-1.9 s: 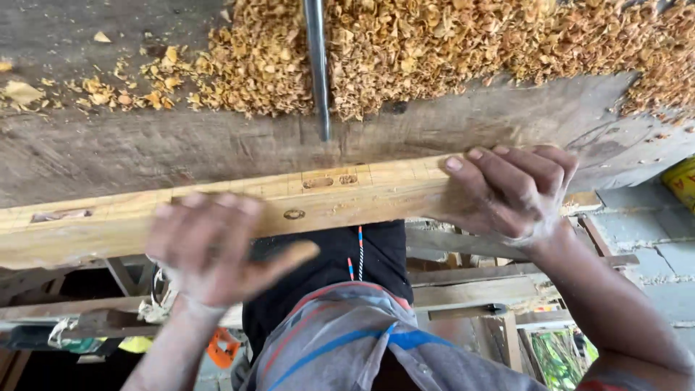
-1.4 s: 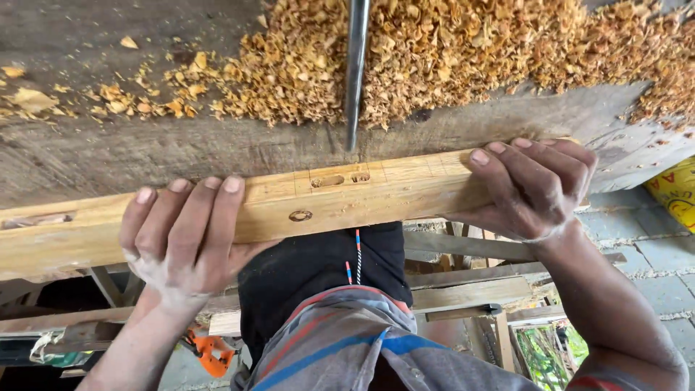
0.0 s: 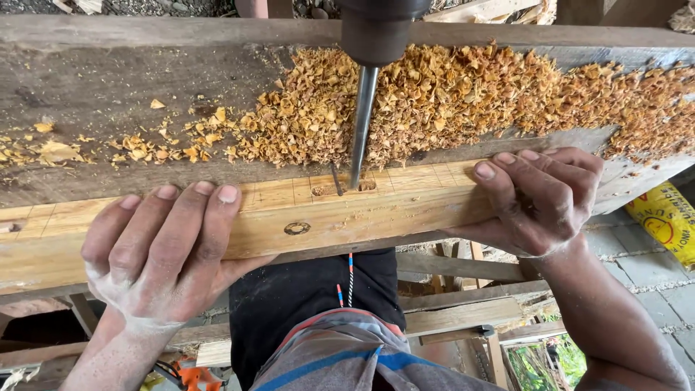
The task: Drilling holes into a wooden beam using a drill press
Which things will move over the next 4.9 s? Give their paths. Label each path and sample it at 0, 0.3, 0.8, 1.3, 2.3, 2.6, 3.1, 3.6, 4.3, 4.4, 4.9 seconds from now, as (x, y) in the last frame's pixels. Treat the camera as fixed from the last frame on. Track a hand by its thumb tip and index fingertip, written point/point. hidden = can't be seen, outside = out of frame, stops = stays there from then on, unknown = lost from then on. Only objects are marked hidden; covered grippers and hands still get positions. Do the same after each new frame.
light wooden beam with mortise slots: (267, 222) (266, 222) (269, 221) (273, 216) (279, 210) (281, 212) (270, 206) (265, 211) (268, 209) (261, 214) (262, 208)
left hand: (270, 258)/(228, 187) (269, 258)/(227, 187) (279, 260)/(229, 186) (285, 257)/(233, 183) (297, 245)/(238, 166) (284, 249)/(243, 189) (284, 246)/(224, 178) (278, 251)/(219, 178) (271, 246)/(221, 171) (271, 244)/(221, 174) (266, 245)/(217, 158)
right hand: (441, 232)/(483, 165) (443, 231)/(483, 167) (441, 237)/(487, 166) (448, 236)/(492, 161) (452, 233)/(510, 145) (456, 218)/(489, 170) (451, 218)/(498, 146) (447, 229)/(493, 147) (444, 221)/(494, 160) (441, 230)/(486, 170) (443, 229)/(497, 165)

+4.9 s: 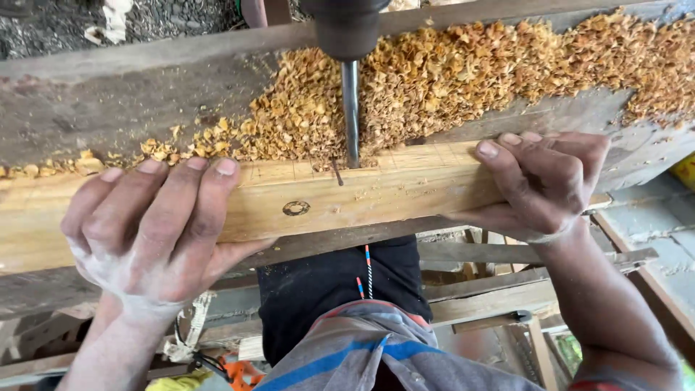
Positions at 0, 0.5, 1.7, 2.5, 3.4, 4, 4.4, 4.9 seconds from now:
light wooden beam with mortise slots: (265, 203) (279, 205) (252, 214) (291, 204) (292, 213) (263, 220) (308, 248) outside
left hand: (270, 235)/(221, 163) (295, 239)/(238, 175) (262, 243)/(215, 189) (306, 210)/(291, 194) (311, 208)/(291, 194) (298, 249)/(268, 209) (339, 300)/(319, 252) outside
right hand: (440, 211)/(487, 144) (467, 204)/(499, 121) (429, 216)/(472, 126) (469, 166)/(505, 142) (459, 175)/(504, 144) (437, 187)/(460, 167) (485, 248)/(503, 195) outside/(459, 390)

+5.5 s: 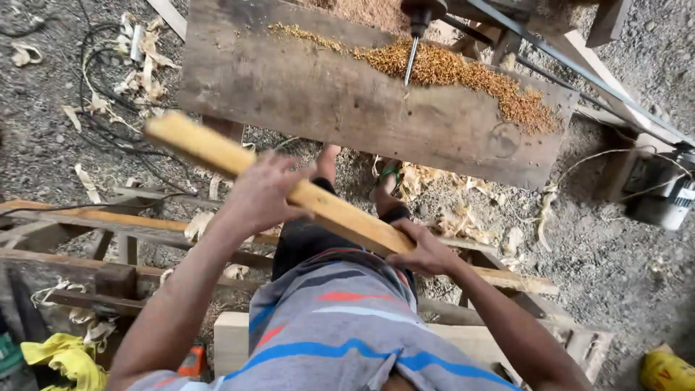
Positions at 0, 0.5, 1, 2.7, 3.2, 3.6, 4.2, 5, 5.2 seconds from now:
light wooden beam with mortise slots: (291, 189) (264, 6) (322, 25) (357, 236) (319, 240) (332, 243) (352, 123) (353, 82) (356, 68)
left hand: (312, 213)/(316, 172) (274, 179)/(263, 163) (337, 160)/(332, 152) (325, 286)/(302, 278) (324, 295)/(331, 196) (319, 262)/(331, 226) (357, 145)/(376, 109) (376, 101)/(362, 85) (378, 87)/(362, 65)
right hand: (389, 262)/(388, 229) (271, 65)/(280, 78) (324, 115)/(332, 109) (404, 292)/(420, 239) (405, 297)/(413, 246) (473, 343)/(465, 304) (491, 150)/(509, 132) (403, 126)/(426, 99) (414, 107)/(431, 92)

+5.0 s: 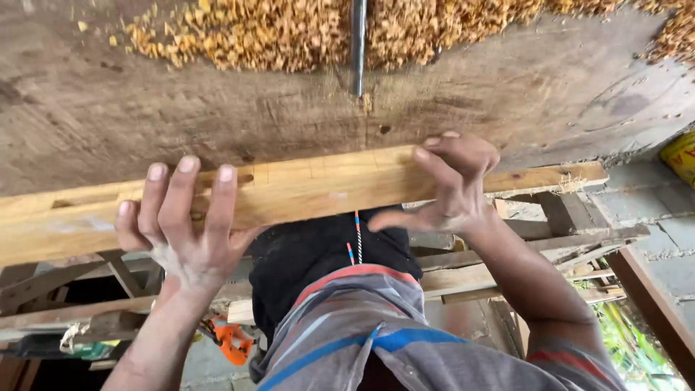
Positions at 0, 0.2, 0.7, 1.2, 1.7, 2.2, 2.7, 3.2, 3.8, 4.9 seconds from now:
light wooden beam with mortise slots: (195, 206) (173, 190) (159, 157) (192, 179) (183, 180) (179, 145) (158, 127) (156, 128) (152, 128) (135, 104)
left hand: (282, 220)/(226, 173) (270, 199)/(187, 158) (249, 184)/(180, 120) (224, 213)/(152, 187) (238, 212)/(158, 151) (244, 184)/(169, 118) (234, 164)/(164, 104) (232, 158)/(164, 102) (218, 143)/(162, 97) (237, 139)/(148, 74)
right hand: (364, 235)/(417, 152) (385, 197)/(432, 128) (394, 169)/(455, 87) (464, 146)/(512, 134) (436, 179)/(503, 109) (438, 151)/(477, 74) (437, 140)/(483, 59) (437, 139)/(484, 56) (435, 145)/(483, 58) (445, 118)/(499, 19)

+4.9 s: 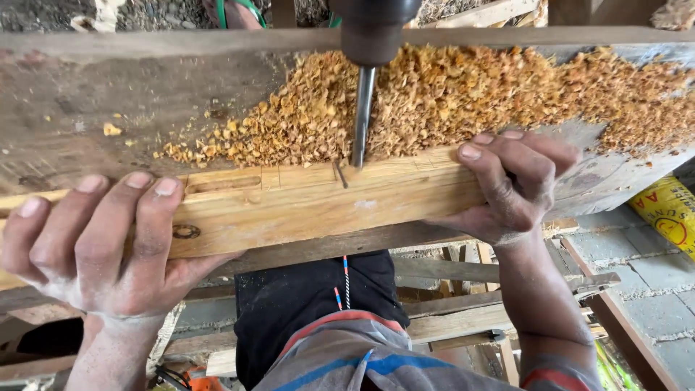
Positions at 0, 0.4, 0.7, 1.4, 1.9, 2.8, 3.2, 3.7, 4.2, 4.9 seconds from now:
light wooden beam with mortise slots: (157, 223) (183, 242) (166, 238) (150, 233) (143, 232) (128, 228) (167, 235) (169, 228) (165, 225) (165, 220)
left hand: (243, 239)/(167, 185) (241, 266)/(173, 217) (223, 269)/(147, 217) (216, 263)/(127, 206) (222, 260)/(124, 204) (222, 246)/(110, 196) (220, 264)/(147, 211) (223, 259)/(148, 203) (229, 257)/(144, 197) (231, 251)/(142, 192)
right hand: (426, 224)/(468, 150) (424, 239)/(448, 186) (416, 240)/(436, 184) (413, 236)/(435, 177) (415, 236)/(433, 175) (426, 229)/(443, 160) (433, 233)/(439, 180) (426, 234)/(445, 174) (424, 230)/(451, 166) (418, 225)/(455, 161)

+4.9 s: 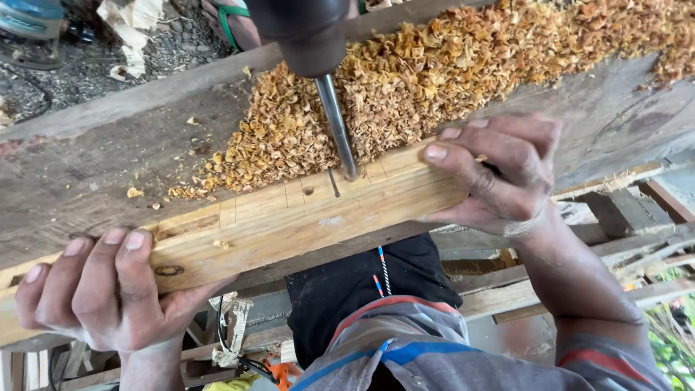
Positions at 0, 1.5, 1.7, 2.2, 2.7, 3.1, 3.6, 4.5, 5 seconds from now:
light wooden beam with mortise slots: (143, 266) (154, 270) (152, 269) (145, 267) (149, 268) (141, 273) (143, 264) (121, 275) (98, 300)
left hand: (229, 275)/(136, 237) (227, 284)/(150, 237) (237, 271)/(148, 237) (235, 268)/(137, 235) (231, 275)/(141, 237) (227, 278)/(141, 236) (235, 274)/(138, 233) (224, 277)/(115, 237) (205, 261)/(153, 243)
right hand: (408, 221)/(434, 145) (422, 227)/(441, 153) (427, 226)/(440, 149) (422, 193)/(441, 135) (408, 233)/(433, 155) (415, 234)/(437, 158) (416, 227)/(440, 137) (415, 229)/(428, 144) (412, 245)/(419, 153)

